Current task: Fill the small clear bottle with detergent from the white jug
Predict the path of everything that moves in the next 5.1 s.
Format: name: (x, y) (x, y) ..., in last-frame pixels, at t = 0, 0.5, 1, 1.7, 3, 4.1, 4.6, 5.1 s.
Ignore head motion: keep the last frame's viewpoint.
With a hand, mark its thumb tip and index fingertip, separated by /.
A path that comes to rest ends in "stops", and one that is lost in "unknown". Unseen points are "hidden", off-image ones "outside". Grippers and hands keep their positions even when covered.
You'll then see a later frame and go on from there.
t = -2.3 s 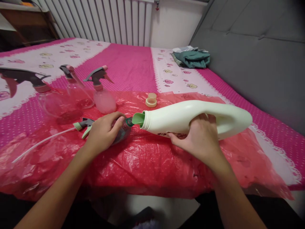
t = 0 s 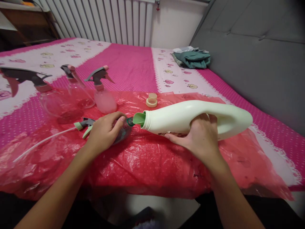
right hand: (167, 130)/(184, 113) (167, 128)/(184, 111) (168, 128)/(183, 112) (169, 130)/(183, 113) (175, 130)/(183, 117) (178, 129)/(183, 121) (169, 130)/(184, 122) (167, 131)/(183, 125)

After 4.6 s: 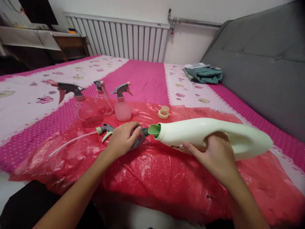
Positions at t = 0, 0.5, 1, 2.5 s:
white detergent jug: (210, 135) (208, 138) (209, 139) (201, 135)
right hand: (184, 142)/(197, 136) (181, 143)/(196, 139) (179, 144)/(196, 140) (185, 145)/(193, 144)

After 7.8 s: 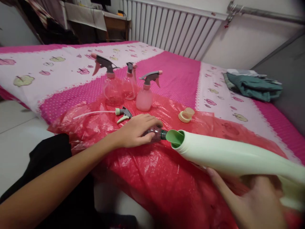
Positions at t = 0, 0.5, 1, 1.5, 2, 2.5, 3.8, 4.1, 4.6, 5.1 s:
white detergent jug: hidden (246, 162) (248, 163) (251, 164) stops

